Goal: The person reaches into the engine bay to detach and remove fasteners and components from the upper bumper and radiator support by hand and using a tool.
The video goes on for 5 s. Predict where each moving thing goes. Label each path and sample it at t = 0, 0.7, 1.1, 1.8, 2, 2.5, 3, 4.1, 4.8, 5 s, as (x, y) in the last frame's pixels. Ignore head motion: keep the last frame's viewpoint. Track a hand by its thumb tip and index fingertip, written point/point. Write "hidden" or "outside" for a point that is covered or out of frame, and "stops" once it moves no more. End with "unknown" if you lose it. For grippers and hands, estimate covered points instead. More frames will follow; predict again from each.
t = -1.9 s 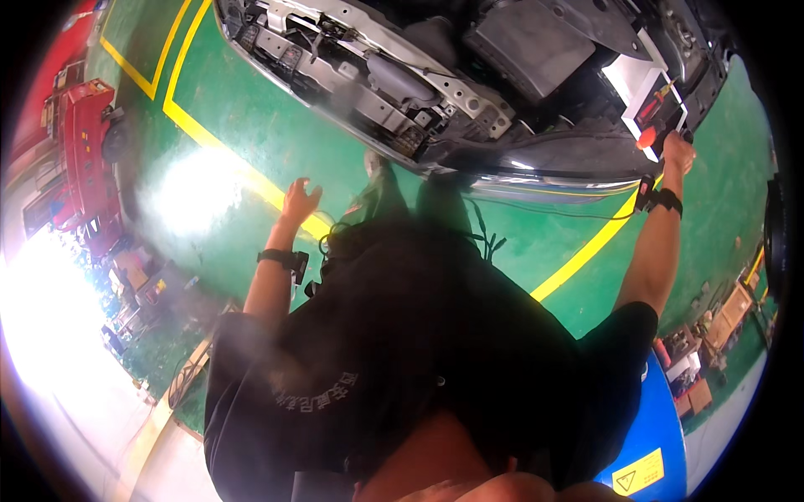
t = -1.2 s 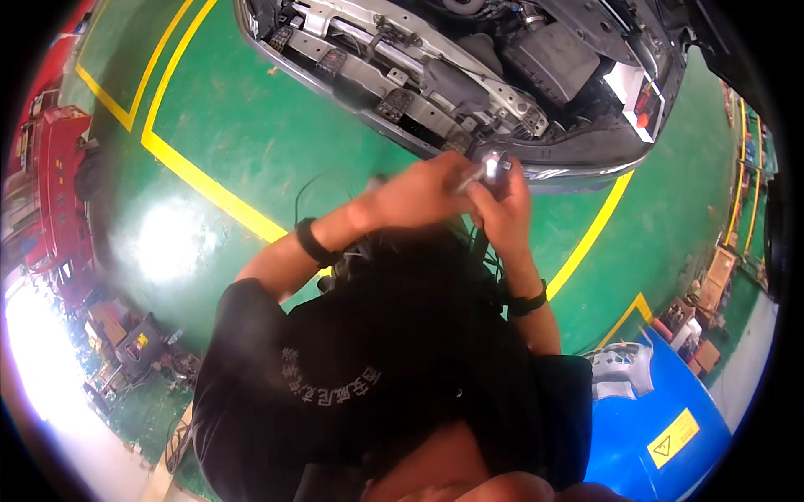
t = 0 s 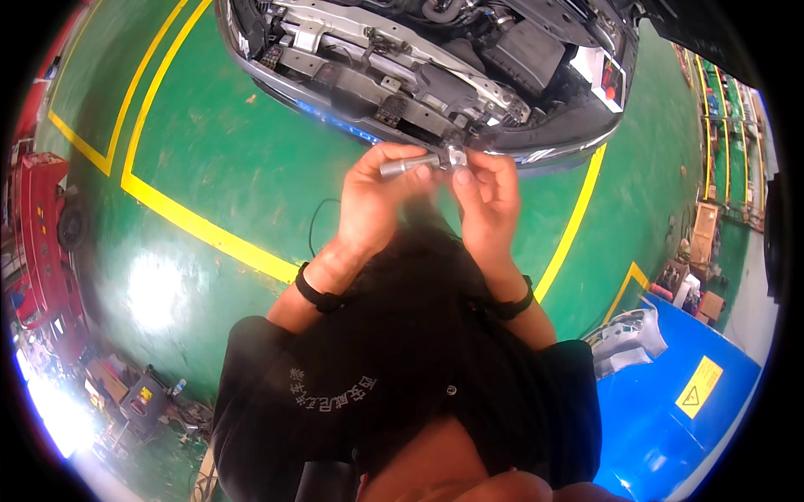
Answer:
ratchet wrench with socket: (450, 169) (465, 156) (471, 163) (447, 174) (438, 167) (451, 177) (437, 160) (469, 167) (468, 184) (470, 180)
left hand: (424, 170)/(421, 154) (453, 142)/(443, 155) (449, 146)/(447, 161) (365, 130)/(364, 136) (351, 117)/(350, 124) (343, 124)/(343, 132) (340, 117)/(342, 125) (215, 142)/(220, 149) (223, 148)/(227, 153) (222, 151)/(226, 156)
right hand: (461, 174)/(470, 155) (469, 160)/(469, 149) (458, 159)/(459, 150) (464, 147)/(465, 151) (461, 143)/(459, 148) (461, 143)/(463, 154) (460, 146)/(459, 151) (467, 146)/(472, 148) (469, 150)/(474, 155) (465, 141)/(472, 147)

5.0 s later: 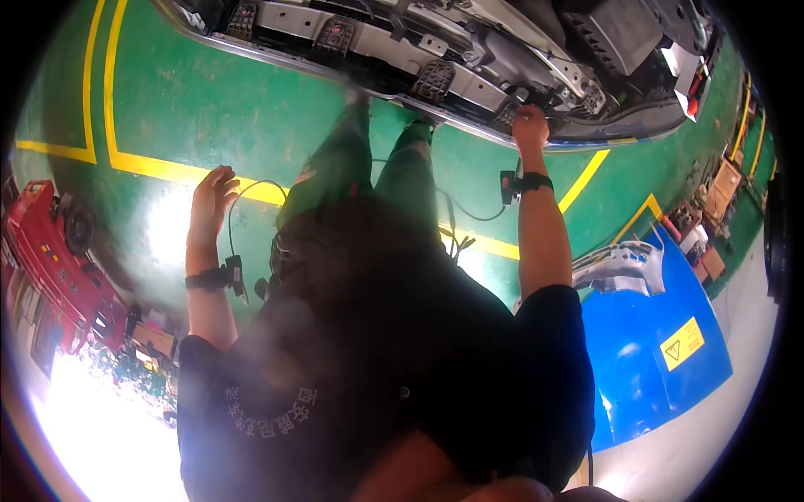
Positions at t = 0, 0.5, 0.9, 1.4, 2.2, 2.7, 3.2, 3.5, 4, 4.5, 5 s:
ratchet wrench with socket: (520, 156) (517, 157) (520, 155) (454, 130) (463, 97) (474, 100) (467, 101) (468, 94) (460, 96) (459, 96) (454, 107)
left hand: (221, 169)/(228, 168) (221, 170)/(229, 169) (222, 170)/(230, 169) (223, 173)/(232, 171) (229, 185)/(239, 183) (223, 193)/(233, 191) (218, 207)/(227, 203) (218, 218)/(227, 213) (230, 223)/(238, 220) (234, 234)/(243, 226) (201, 217)/(211, 208)
right hand: (521, 110)/(526, 112) (525, 115)/(527, 120) (523, 114)/(529, 118) (454, 77)/(463, 82) (452, 80)/(461, 83) (450, 73)/(458, 68) (450, 68)/(459, 66) (445, 76)/(446, 67) (443, 77)/(444, 69) (443, 75)/(448, 67) (453, 69)/(451, 72)

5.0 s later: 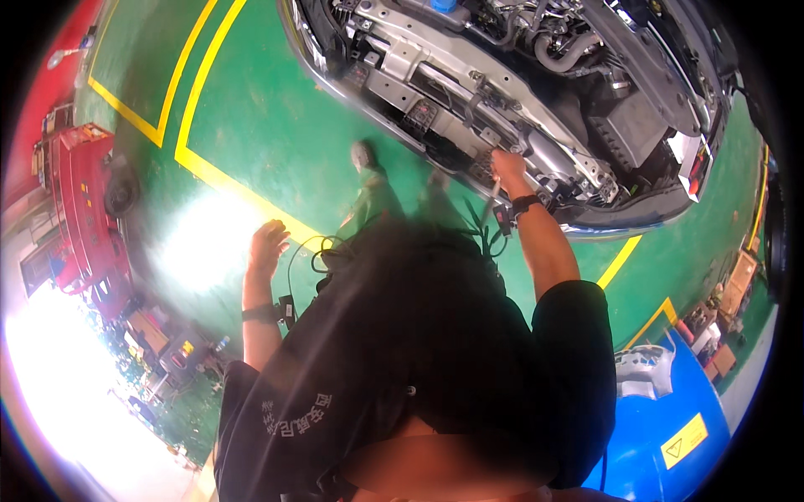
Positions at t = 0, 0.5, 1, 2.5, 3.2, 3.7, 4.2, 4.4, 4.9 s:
ratchet wrench with socket: (495, 192) (490, 201) (502, 186) (433, 156) (439, 148) (448, 154) (450, 147) (455, 154) (454, 145)
left hand: (272, 223)/(281, 221) (240, 204)/(249, 201) (242, 214)/(250, 212) (233, 207)/(241, 208) (228, 202)/(236, 204) stops
right hand: (498, 160)/(497, 162) (500, 164)/(503, 169) (494, 162)/(503, 159) (447, 120)/(442, 126) (436, 108)/(445, 116) (445, 113)/(451, 123) (439, 109)/(447, 115) (445, 114)/(453, 118) (439, 113)/(447, 113)

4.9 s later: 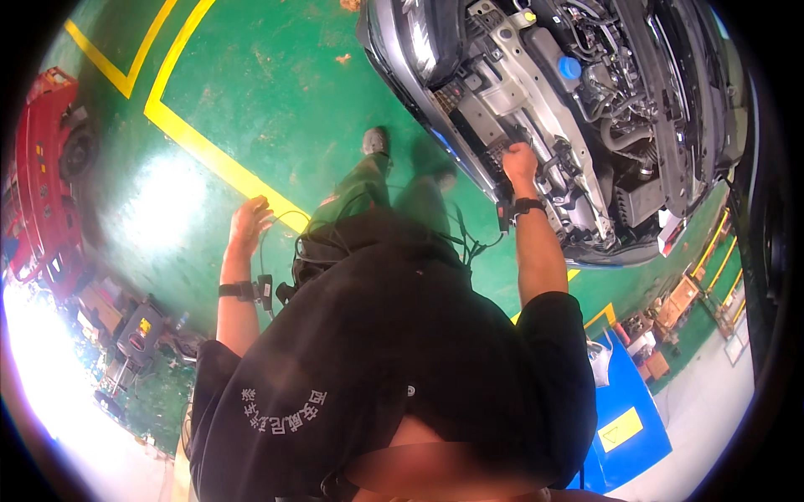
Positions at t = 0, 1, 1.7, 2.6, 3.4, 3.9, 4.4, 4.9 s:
ratchet wrench with socket: (513, 183) (446, 119) (464, 123) (490, 125) (493, 121) (486, 122) (500, 140) (509, 195)
left hand: (259, 198)/(265, 198) (257, 223)/(266, 222) (264, 239)/(272, 237) (278, 246)/(286, 244) (274, 250)/(282, 248) (268, 241)/(275, 239) (373, 132)/(362, 123) (437, 93)/(438, 86)
right hand: (508, 150)/(512, 149) (464, 87)/(462, 91) (460, 86)/(467, 90) (466, 87)/(477, 88) (466, 87)/(474, 84) (461, 88)/(468, 85) (491, 103)/(491, 106) (505, 167)/(502, 174)

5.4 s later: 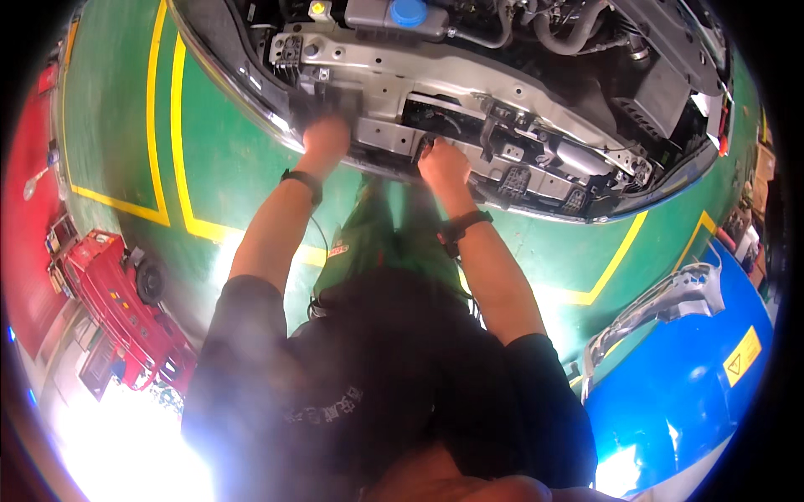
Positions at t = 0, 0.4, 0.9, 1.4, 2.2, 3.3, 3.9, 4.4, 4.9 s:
ratchet wrench with socket: (462, 183) (474, 193) (455, 182) (452, 181) (462, 184) (455, 204) stops
left hand: (344, 127)/(336, 128) (347, 134)/(337, 124) (348, 137)/(342, 131) (354, 135)/(350, 125) stops
right hand: (428, 146)/(438, 152) (433, 146)/(445, 150) (437, 144)/(443, 155) (441, 150)/(450, 157) (451, 148)/(452, 160) (448, 147)/(454, 162) (456, 150)/(460, 161) (456, 151)/(459, 161) (449, 148)/(452, 157)

